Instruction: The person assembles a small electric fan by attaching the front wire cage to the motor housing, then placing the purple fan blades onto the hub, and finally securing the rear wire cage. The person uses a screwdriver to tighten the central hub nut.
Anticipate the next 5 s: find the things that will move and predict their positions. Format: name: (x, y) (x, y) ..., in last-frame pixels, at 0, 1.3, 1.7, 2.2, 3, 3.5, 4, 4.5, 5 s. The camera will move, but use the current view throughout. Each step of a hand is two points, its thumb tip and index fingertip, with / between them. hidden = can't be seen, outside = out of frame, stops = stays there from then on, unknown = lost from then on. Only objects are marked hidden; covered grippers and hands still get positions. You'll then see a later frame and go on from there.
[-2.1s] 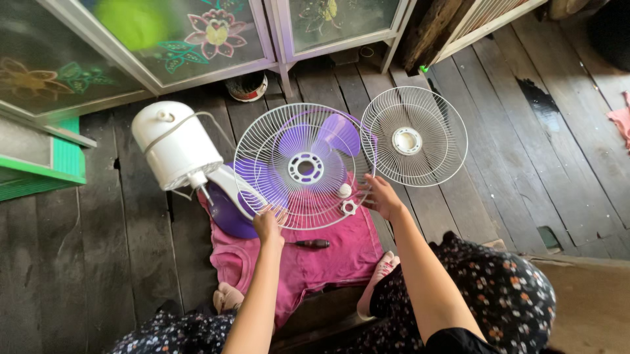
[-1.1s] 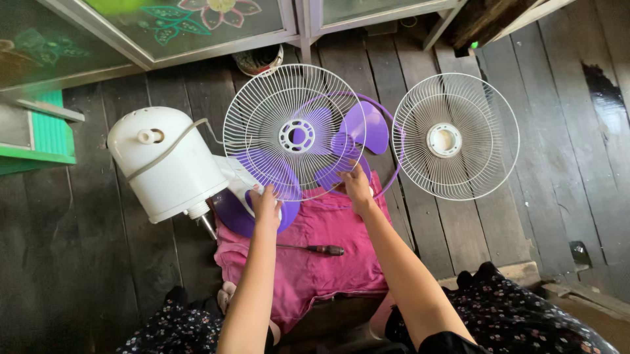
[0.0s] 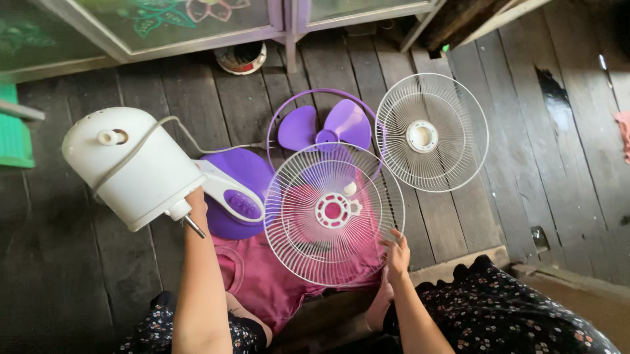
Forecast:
white rear wire fan cage with open slotted hub: (333, 210) (417, 223) (426, 223) (424, 214) (417, 217) stops
white front wire fan cage with solid centre cap: (421, 136) (430, 128) (440, 105) (405, 124) (321, 222) (266, 267) (255, 249) (256, 268) (248, 298)
black-handled screwdriver: (307, 245) (307, 245) (307, 245) (307, 245) (307, 245) (307, 245) (307, 245) (334, 247) (389, 234)
left hand: (191, 164)/(183, 163) (381, 152)/(374, 146) (383, 135)/(377, 125) (337, 163)/(331, 151) (269, 270)/(255, 251) (200, 287)/(205, 267) (194, 278)/(199, 260) (192, 284)/(198, 262) (189, 299)/(192, 277)
right hand: (391, 243)/(391, 230) (400, 273)/(398, 270) (406, 267)/(401, 266) (405, 256)/(397, 258) (382, 231)/(379, 224) (332, 265)/(333, 253) (301, 267)/(295, 250) (332, 264)/(327, 248) (389, 259)/(398, 246)

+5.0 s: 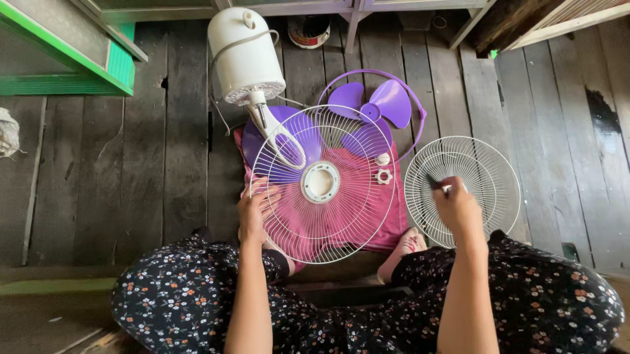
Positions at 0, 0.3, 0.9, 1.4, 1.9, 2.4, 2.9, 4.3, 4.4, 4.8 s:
black-handled screwdriver: (433, 183) (350, 209) (346, 206) (348, 208) (347, 208) (348, 205) (346, 210) (343, 210) stops
left hand: (262, 190)/(265, 179) (268, 190)/(271, 178) (274, 186)/(276, 171) (272, 188)/(274, 173) (280, 190)/(279, 173) stops
right hand: (436, 188)/(445, 183) (361, 223)/(367, 215) (357, 221)/(359, 215) (359, 221)/(361, 216) (360, 217)/(357, 219) (355, 219)/(362, 213) (362, 215)/(354, 222) (349, 226)/(351, 217) (344, 226)/(349, 214) (353, 221)/(346, 220)

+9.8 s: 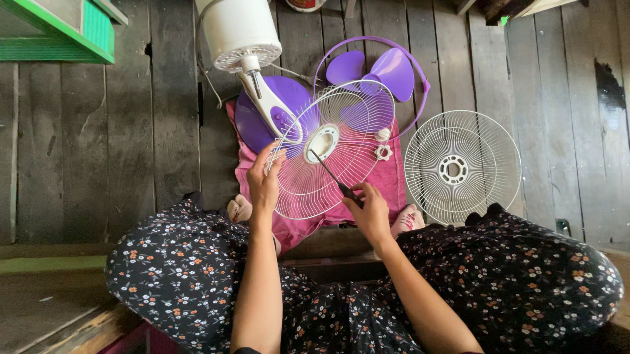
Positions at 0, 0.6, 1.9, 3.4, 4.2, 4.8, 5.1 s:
black-handled screwdriver: (340, 184) (341, 185) (340, 185) (351, 192) (358, 196) (362, 191) (364, 178)
left hand: (278, 159)/(276, 143) (279, 161)/(278, 143) (277, 160)/(276, 143) (278, 158)/(274, 142) (289, 159)/(286, 141) stops
right hand: (345, 200)/(355, 188) (346, 198)/(349, 192) (350, 199)/(351, 193) (359, 209)/(364, 196) (363, 209)/(369, 198) (366, 203)/(373, 193) (369, 193)/(374, 182)

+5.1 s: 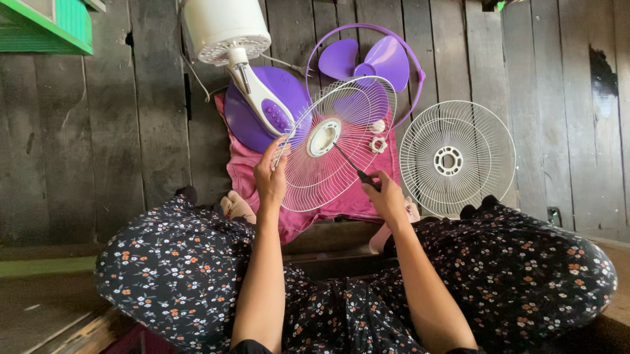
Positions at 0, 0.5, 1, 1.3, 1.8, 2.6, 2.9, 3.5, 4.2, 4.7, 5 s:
left hand: (284, 156)/(281, 137) (280, 155)/(277, 136) (280, 155)/(277, 136) (279, 155)/(277, 136) (279, 152)/(276, 135) (275, 159)/(274, 138) (272, 158)/(271, 137) (274, 159)/(274, 136) (269, 158)/(268, 134) stops
right hand: (364, 188)/(369, 177) (364, 188)/(367, 182) (364, 187)/(365, 181) (367, 182)/(362, 188) (358, 186)/(364, 176) (354, 192)/(360, 180) (362, 183)/(355, 191) (355, 188)/(362, 181) (352, 189)/(360, 184) (356, 189)/(362, 179) (363, 178)/(356, 187)

